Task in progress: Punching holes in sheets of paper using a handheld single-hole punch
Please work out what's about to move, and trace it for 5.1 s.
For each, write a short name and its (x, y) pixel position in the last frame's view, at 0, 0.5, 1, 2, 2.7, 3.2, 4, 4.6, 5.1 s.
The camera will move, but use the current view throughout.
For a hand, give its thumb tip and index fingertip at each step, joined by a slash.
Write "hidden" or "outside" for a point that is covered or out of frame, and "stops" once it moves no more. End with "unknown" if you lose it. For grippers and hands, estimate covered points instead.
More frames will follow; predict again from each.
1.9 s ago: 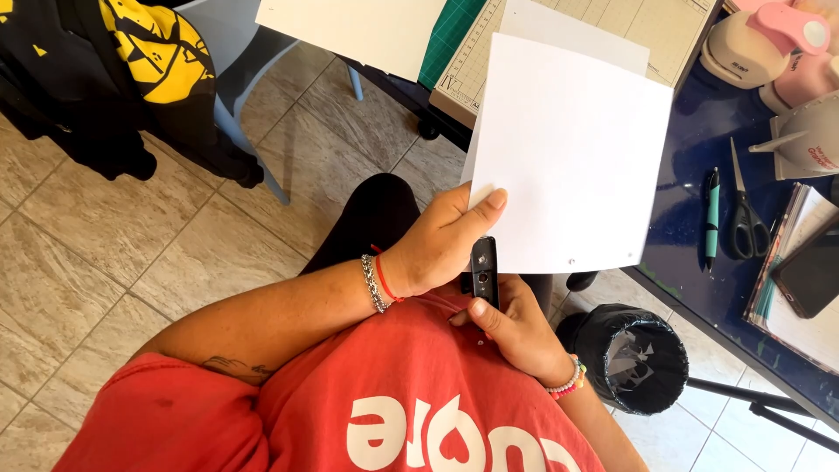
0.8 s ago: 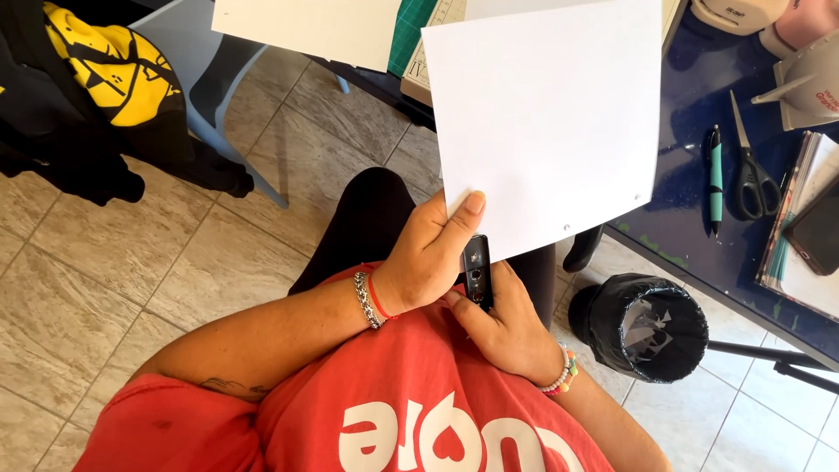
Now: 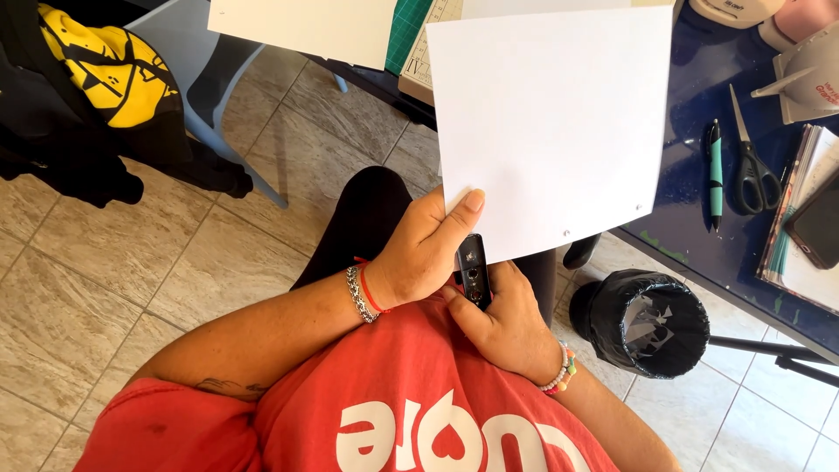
black handheld hole punch: (473, 270) (475, 274) (475, 275) (479, 275) (480, 263) (465, 259) (469, 282) (488, 271) (492, 285)
white paper sheet: (548, 132) (558, 149) (574, 149) (551, 151) (531, 145) (540, 157) outside outside outside
white paper sheet: (533, 6) (533, 6) (533, 6) (533, 6) (533, 6) (533, 6) (533, 6) (533, 6) (514, 72)
left hand: (498, 199)/(485, 244) (493, 186)/(481, 233) (486, 193)/(472, 239) (488, 195)/(478, 245) (482, 201)/(506, 181) (472, 195)/(496, 190) outside outside (467, 11)/outside
right hand: (446, 291)/(478, 292) (452, 300)/(480, 304) (455, 300)/(483, 311) (459, 290)/(483, 311) (449, 283)/(465, 285) (442, 285)/(444, 253) (451, 311)/(444, 270) (463, 293)/(460, 256) (469, 312)/(460, 266)

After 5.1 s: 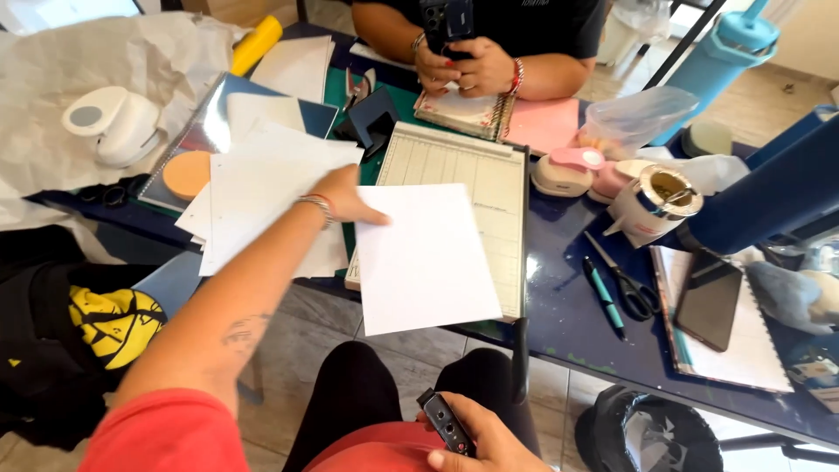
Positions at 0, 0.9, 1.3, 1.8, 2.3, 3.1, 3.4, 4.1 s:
black handheld hole punch: (447, 422) (477, 397) (491, 400) (493, 404) (492, 404) (488, 408) (484, 405) (477, 416)
white paper sheet: (422, 256) (376, 280) (384, 294) (382, 305) (382, 305) (382, 313) stops
left hand: (388, 220)/(355, 167) (317, 371)/(305, 333) (318, 390)/(310, 352) (314, 404)/(302, 360) (312, 411)/(300, 365) (315, 420)/(308, 390) (315, 414)/(313, 377) (301, 402)/(297, 364)
right hand: (430, 452)/(420, 412) (460, 417)/(459, 392) (468, 415)/(474, 402) (466, 416)/(481, 409) (468, 414)/(485, 415) (468, 415)/(481, 416) (454, 417)/(468, 402) (446, 434)/(470, 419)

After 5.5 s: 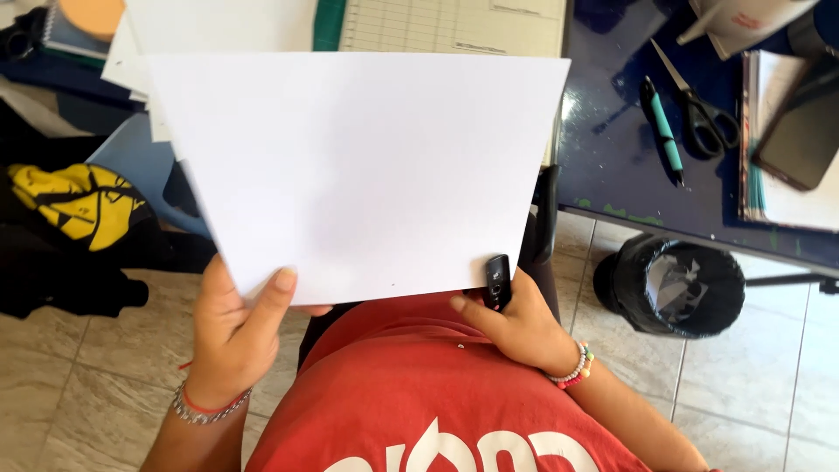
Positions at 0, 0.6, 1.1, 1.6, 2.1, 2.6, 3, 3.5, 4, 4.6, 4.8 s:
black handheld hole punch: (497, 282) (474, 280) (473, 275) (475, 271) (474, 270) (481, 270) (472, 273) (471, 276) (477, 268) stops
white paper sheet: (364, 177) (417, 157) (454, 172) (451, 169) (450, 168) (442, 163) (463, 168) (465, 166) (463, 169) stops
left hand: (290, 278)/(286, 241) (339, 265)/(338, 239) (375, 274)/(378, 243) (381, 277)/(382, 248) (382, 275)/(383, 246) (398, 295)/(380, 249) (379, 270)/(379, 237) (380, 269)/(377, 232) (387, 278)/(385, 246) (379, 274)/(380, 254) (385, 281)/(384, 261)
right hand: (457, 299)/(484, 304) (442, 298)/(448, 274) (429, 288)/(447, 299) (448, 286)/(459, 301) (453, 286)/(465, 300) (445, 285)/(474, 297) (437, 296)/(458, 287) (431, 290)/(447, 289) (431, 279)/(445, 283) (440, 278)/(454, 287) (444, 280)/(459, 290)

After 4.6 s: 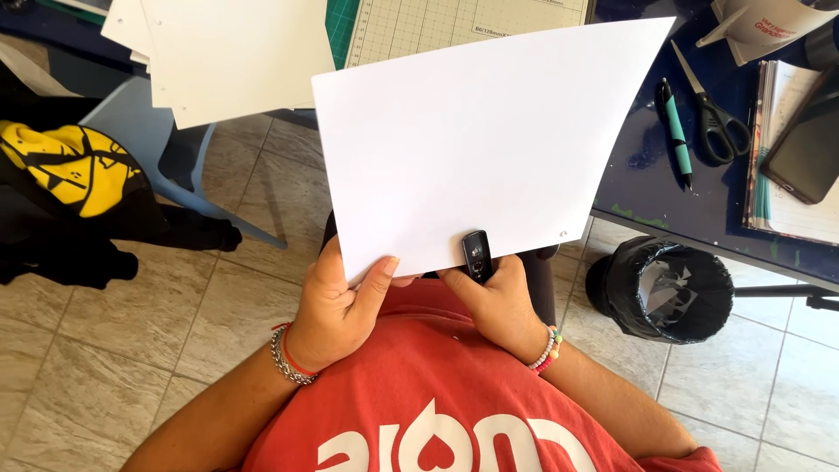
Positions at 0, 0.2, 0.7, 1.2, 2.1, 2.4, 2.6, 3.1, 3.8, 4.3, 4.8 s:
black handheld hole punch: (477, 256) (474, 256) (473, 258) (473, 258) (447, 270) (446, 274) (447, 274) (450, 277) (444, 275) stops
white paper sheet: (475, 155) (470, 154) (461, 156) (453, 158) (488, 135) (487, 143) (489, 138) (467, 136) (465, 136) (491, 145) (497, 149)
left hand: (383, 257)/(385, 237) (388, 265)/(388, 245) (391, 268)/(383, 240) (363, 222)/(391, 225) (446, 197)/(472, 208) (446, 200)/(471, 215) (449, 205)/(471, 225) (450, 209)/(467, 235) (432, 217)/(448, 249) (444, 213)/(453, 254) (443, 224)/(460, 242)
right hand: (442, 266)/(455, 276) (445, 269)/(460, 280) (442, 275)/(458, 279) (441, 277)/(455, 276) (420, 298)/(434, 298) (413, 288)/(430, 291) (421, 287)/(439, 295) (421, 287)/(442, 290) (417, 297)/(438, 295) (411, 292)/(431, 291) (405, 290)/(426, 271)

